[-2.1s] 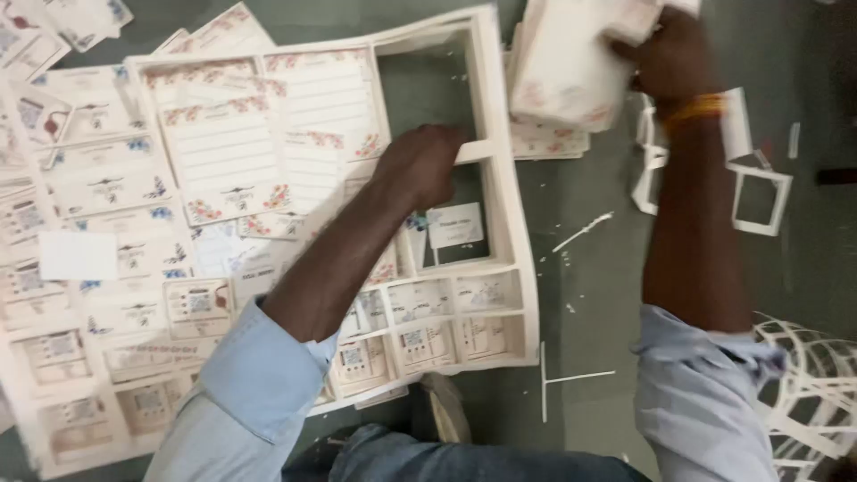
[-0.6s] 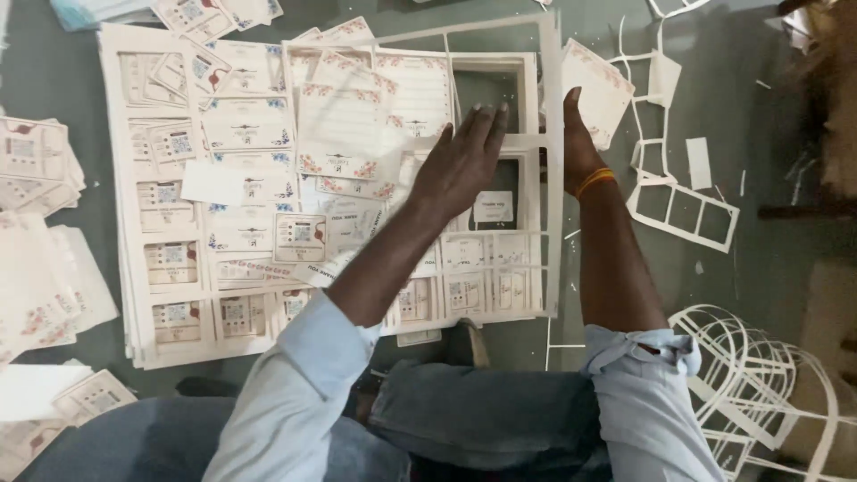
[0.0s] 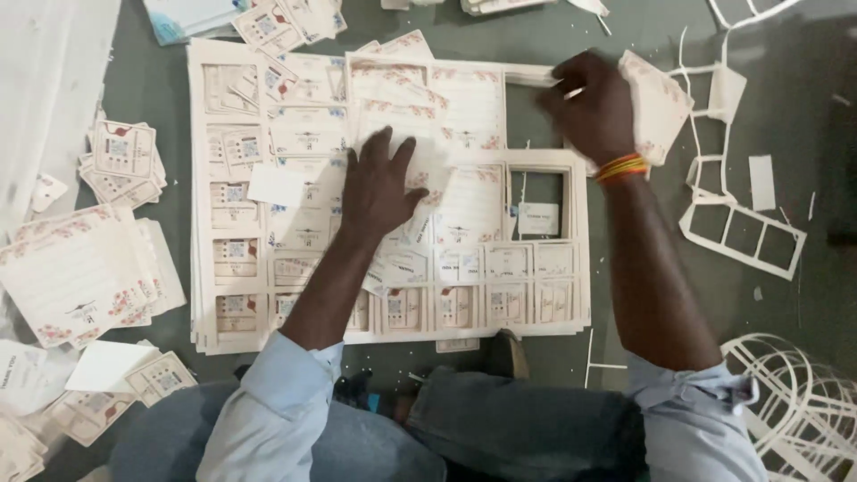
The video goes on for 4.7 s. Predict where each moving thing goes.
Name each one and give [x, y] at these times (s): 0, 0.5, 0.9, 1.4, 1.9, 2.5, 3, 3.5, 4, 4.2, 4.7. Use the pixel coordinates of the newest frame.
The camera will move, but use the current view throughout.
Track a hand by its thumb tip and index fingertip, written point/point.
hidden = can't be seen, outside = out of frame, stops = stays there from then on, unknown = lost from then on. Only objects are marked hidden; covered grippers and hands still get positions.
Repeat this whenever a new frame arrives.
stack of large die-cut printed sheets: [388, 198] [388, 198] [388, 198] [388, 198] [388, 198] [388, 198] [400, 197] [411, 195] [413, 191] [414, 182] [415, 181]
bunch of floral lined cards: [402, 141] [421, 147] [510, 166] [475, 201] [589, 87] [659, 102] stops
left hand: [422, 190]/[406, 143] [380, 160]/[369, 134] [429, 171]/[415, 110] [467, 205]/[443, 177] [461, 183]/[447, 157] [450, 179]/[449, 139] [450, 196]/[438, 154] [445, 197]/[442, 150] [425, 91]/[444, 38] [441, 71]/[448, 39] [440, 60]/[442, 58]
right hand: [538, 92]/[558, 76] [425, 125]/[441, 106] [517, 175]/[536, 153] [478, 209]/[478, 201] [583, 102]/[608, 80] [677, 73]/[730, 48] [496, 112]/[512, 115] [498, 95]/[514, 103] [505, 69]/[504, 75] [503, 72]/[496, 70] [510, 116]/[499, 83]

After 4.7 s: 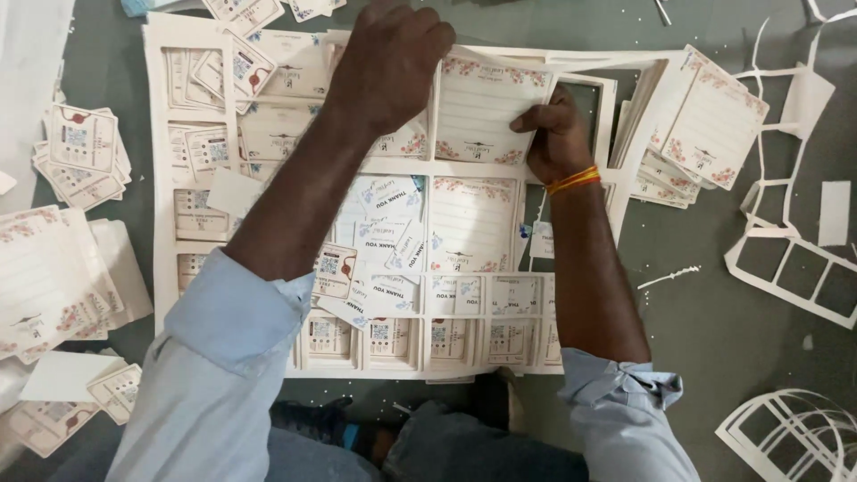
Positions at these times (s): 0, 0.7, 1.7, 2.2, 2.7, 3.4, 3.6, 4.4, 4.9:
stack of large die-cut printed sheets: [395, 208] [396, 205] [401, 240] [368, 232] [368, 232] [383, 206] [385, 207] [392, 200] [385, 198]
bunch of floral lined cards: [490, 110] [497, 125] [513, 159] [797, 82] [718, 113] [746, 132] stops
bunch of floral lined cards: hidden hidden hidden [470, 113] [470, 113] [476, 95] [475, 107] [479, 109] [473, 105]
left hand: [436, 54]/[439, 50] [495, 107]/[486, 75] [478, 145]/[477, 102] [465, 198]/[439, 147] [461, 195]/[434, 148] [442, 77]/[427, 1] [464, 87]/outside [472, 49]/[472, 43] [471, 54]/[475, 44]
right hand: [523, 128]/[512, 84] [524, 92]/[515, 78] [493, 159]/[497, 114] [790, 27]/outside [708, 107]/[796, 74] [501, 103]/[517, 80] [505, 102]/[528, 59] [491, 83]/[502, 64] [482, 89]/[495, 69]

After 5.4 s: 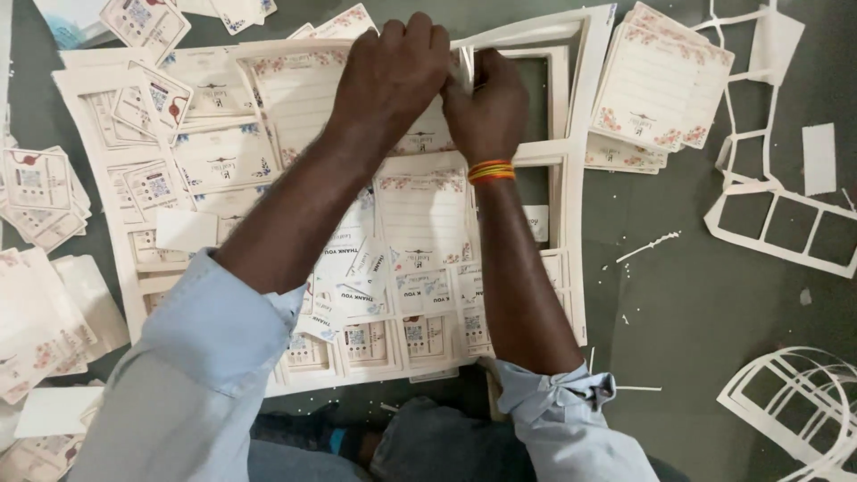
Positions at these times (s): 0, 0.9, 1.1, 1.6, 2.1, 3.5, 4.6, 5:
stack of large die-cut printed sheets: [341, 208] [341, 203] [342, 203] [359, 215] [358, 214] [312, 240] [318, 246] [318, 246]
white paper offcut grids: hidden hidden hidden hidden hidden [346, 228] [339, 234] [397, 234]
bunch of floral lined cards: [428, 114] [420, 114] [427, 116] [434, 120] [436, 123] [502, 120] [495, 105] [619, 67]
left hand: [424, 62]/[423, 48] [441, 52]/[454, 14] [452, 65]/[454, 48] [428, 78]/[439, 52] [438, 81]/[447, 69] [478, 62]/[447, 15] [497, 61]/[454, 41] [456, 29]/[450, 17]
right hand: [446, 76]/[476, 67] [443, 75]/[447, 66] [447, 78]/[454, 75] [468, 115]/[481, 25] [449, 83]/[455, 66] [517, 152]/[506, 132] [523, 106]/[533, 76] [653, 88]/[664, 65]

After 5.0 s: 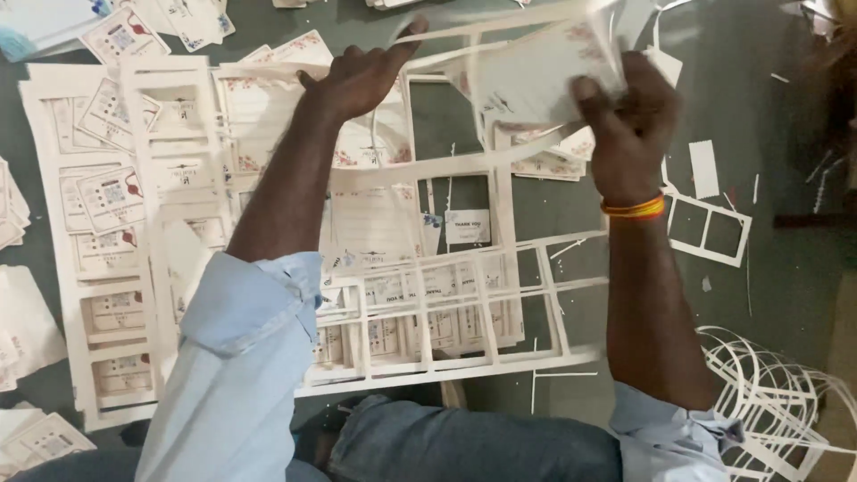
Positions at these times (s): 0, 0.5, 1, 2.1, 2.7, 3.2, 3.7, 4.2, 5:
stack of large die-cut printed sheets: [274, 234] [274, 234] [274, 234] [274, 234] [274, 234] [274, 234] [274, 234] [274, 234] [300, 210]
white paper offcut grids: [368, 221] [358, 232] [382, 205] [317, 284] [331, 263] [324, 261] [321, 252] [289, 232] [315, 199]
bunch of floral lined cards: [538, 74] [729, 52] [558, 93] [585, 114] stops
bunch of floral lined cards: hidden hidden hidden hidden hidden [378, 142] [378, 142] [378, 142] [368, 120]
left hand: [414, 50]/[407, 46] [398, 80]/[378, 69] [382, 96]/[383, 77] [243, 319]/[209, 266] [261, 340]/[236, 282] [306, 340]/[297, 303] [275, 323]/[280, 299] [320, 188]/[308, 162] [389, 87]/[378, 58]
right hand: [563, 91]/[569, 76] [781, 41]/[812, 1] [597, 61]/[620, 36] [488, 249]/[493, 243] [559, 264]/[582, 236] [532, 266]/[542, 236] [537, 272]/[542, 249] [402, 140]/[430, 112] [396, 98]/[408, 102]

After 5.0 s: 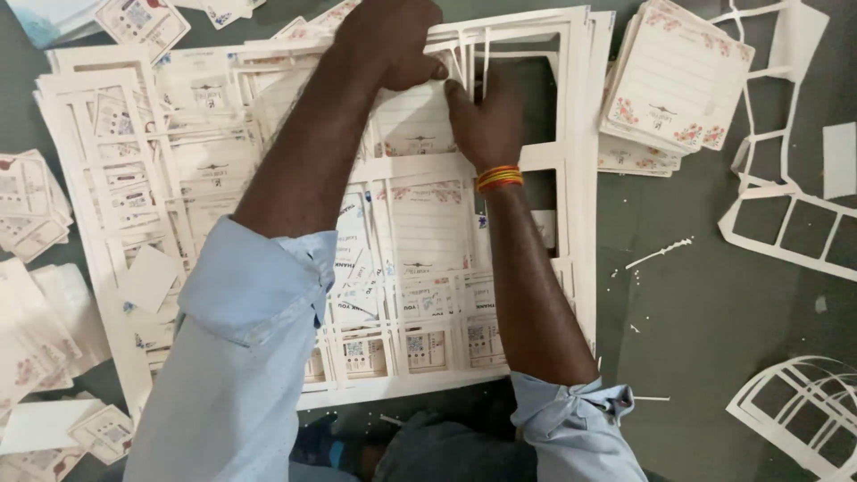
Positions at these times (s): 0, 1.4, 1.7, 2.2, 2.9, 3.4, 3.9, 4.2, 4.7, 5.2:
stack of large die-cut printed sheets: [341, 208] [345, 213] [340, 209] [343, 214] [347, 218] [369, 219] [371, 237] [362, 234] [359, 225] [358, 222]
white paper offcut grids: [355, 205] [361, 214] [352, 210] [355, 213] [359, 218] [381, 219] [381, 237] [371, 235] [368, 226] [369, 222]
bunch of floral lined cards: [412, 114] [422, 129] [413, 119] [419, 123] [427, 138] [434, 127] [428, 133] [433, 123] [429, 103] hidden
left hand: [438, 68]/[427, 34] [445, 95]/[461, 50] [451, 74]/[437, 52] [453, 90]/[438, 63] [457, 115]/[448, 86] [430, 112]/[447, 79] [379, 109]/[395, 82] [402, 83]/[405, 44] [424, 41]/[419, 16] unknown
right hand: [446, 83]/[459, 87] [435, 102]/[444, 93] [426, 113]/[440, 89] [425, 121]/[439, 92] [443, 101]/[470, 112] [445, 92]/[468, 88] [453, 104]/[472, 100] [454, 102]/[477, 89] [447, 95]/[471, 69] [429, 124]/[465, 94]

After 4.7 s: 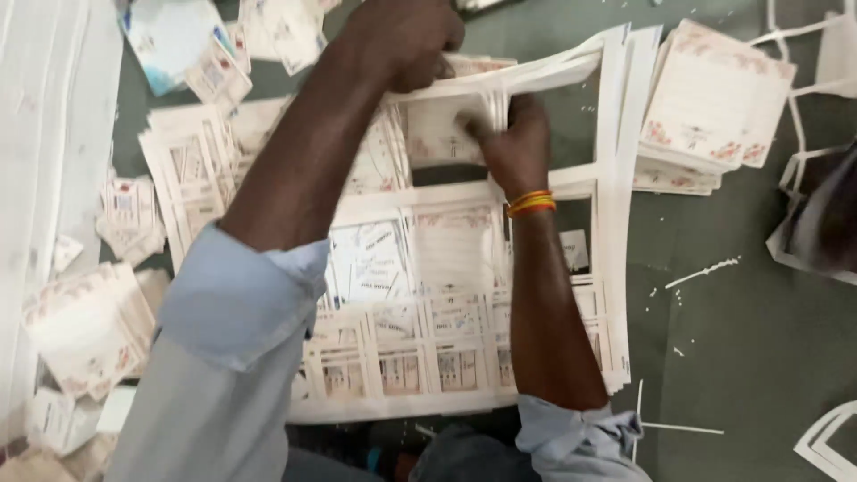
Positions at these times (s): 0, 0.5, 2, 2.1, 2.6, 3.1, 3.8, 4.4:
stack of large die-cut printed sheets: [388, 234] [390, 232] [366, 263] stops
white paper offcut grids: [396, 234] [399, 232] [378, 261] stops
bunch of floral lined cards: [716, 96] [716, 96] [716, 96] [716, 96] [716, 96] [716, 96] [716, 96] [732, 78]
bunch of floral lined cards: [449, 118] hidden [317, 306] [325, 330] [331, 433] [404, 376] [413, 298] [700, 110]
single floral lined card: hidden hidden [404, 371] [450, 359] [318, 430] [411, 370] hidden hidden
right hand: [466, 110]/[490, 86] [452, 139]/[486, 109] [456, 421]/[469, 441] [492, 441]/[512, 449] [414, 464]/[402, 474] [413, 394]/[414, 350] [452, 311]/[465, 285] [716, 123]/[757, 117]

